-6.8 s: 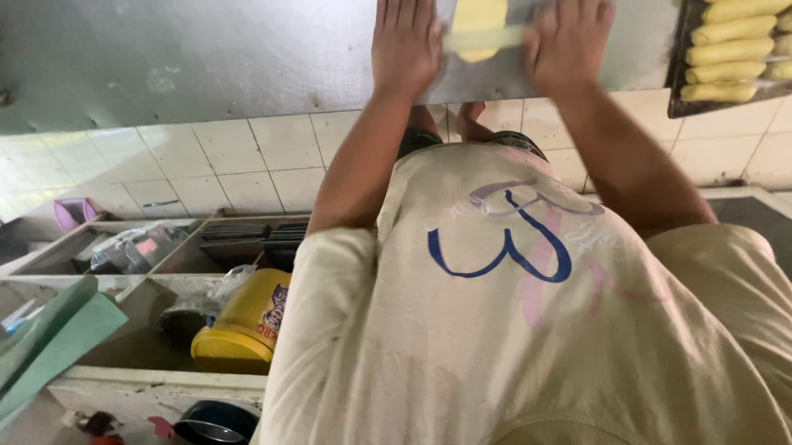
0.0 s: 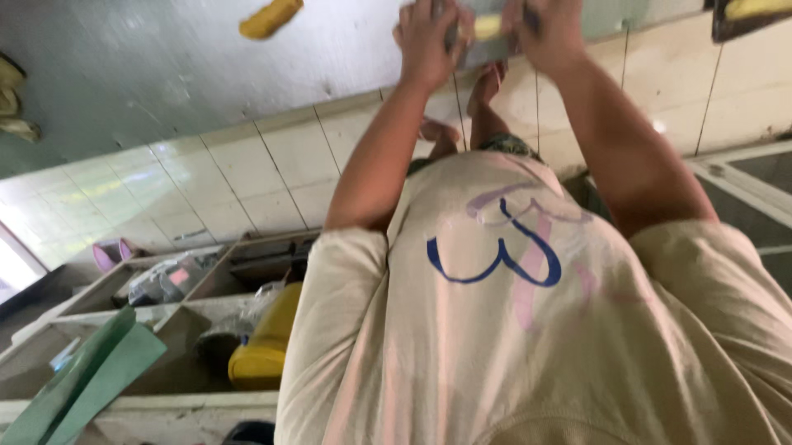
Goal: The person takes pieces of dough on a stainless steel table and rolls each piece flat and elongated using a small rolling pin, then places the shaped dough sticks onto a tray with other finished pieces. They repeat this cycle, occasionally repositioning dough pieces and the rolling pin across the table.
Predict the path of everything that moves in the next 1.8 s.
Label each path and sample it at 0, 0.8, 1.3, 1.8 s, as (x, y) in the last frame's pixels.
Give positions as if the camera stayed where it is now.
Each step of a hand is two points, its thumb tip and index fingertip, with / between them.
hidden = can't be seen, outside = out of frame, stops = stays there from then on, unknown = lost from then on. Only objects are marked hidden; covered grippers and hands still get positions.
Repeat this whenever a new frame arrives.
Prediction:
pale yellow dough piece: (488, 26) (515, 23) (497, 6) hidden
left hand: (477, 35)/(468, 16) (457, 40)/outside (402, 36)/(385, 3) (394, 33)/outside

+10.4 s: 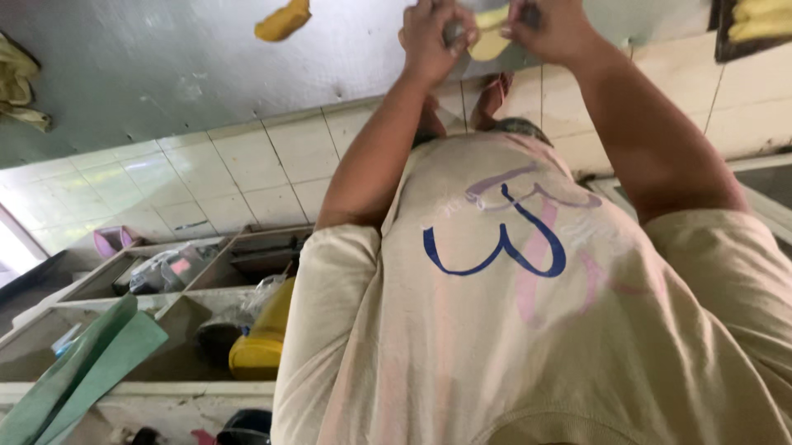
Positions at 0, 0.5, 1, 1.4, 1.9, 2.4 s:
pale yellow dough piece: (489, 31) (470, 43) (480, 58) (512, 35) (512, 32) hidden
left hand: (482, 19)/outside (464, 51)/(451, 26) (476, 65)/(469, 39) (446, 34)/outside (428, 37)/(418, 1) (416, 34)/outside
right hand: (498, 20)/(506, 11) (499, 45)/(504, 43) (502, 65)/(503, 45) (479, 79)/(496, 21) (470, 55)/outside (448, 6)/outside

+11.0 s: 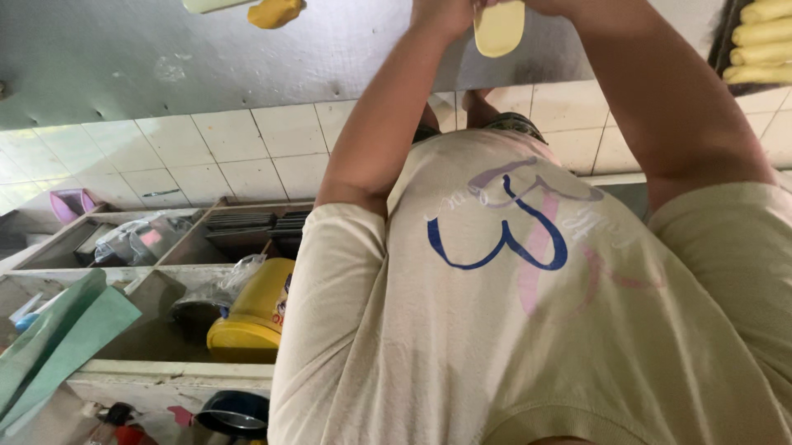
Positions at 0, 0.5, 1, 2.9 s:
pale yellow dough piece: hidden (493, 23) (478, 31) hidden

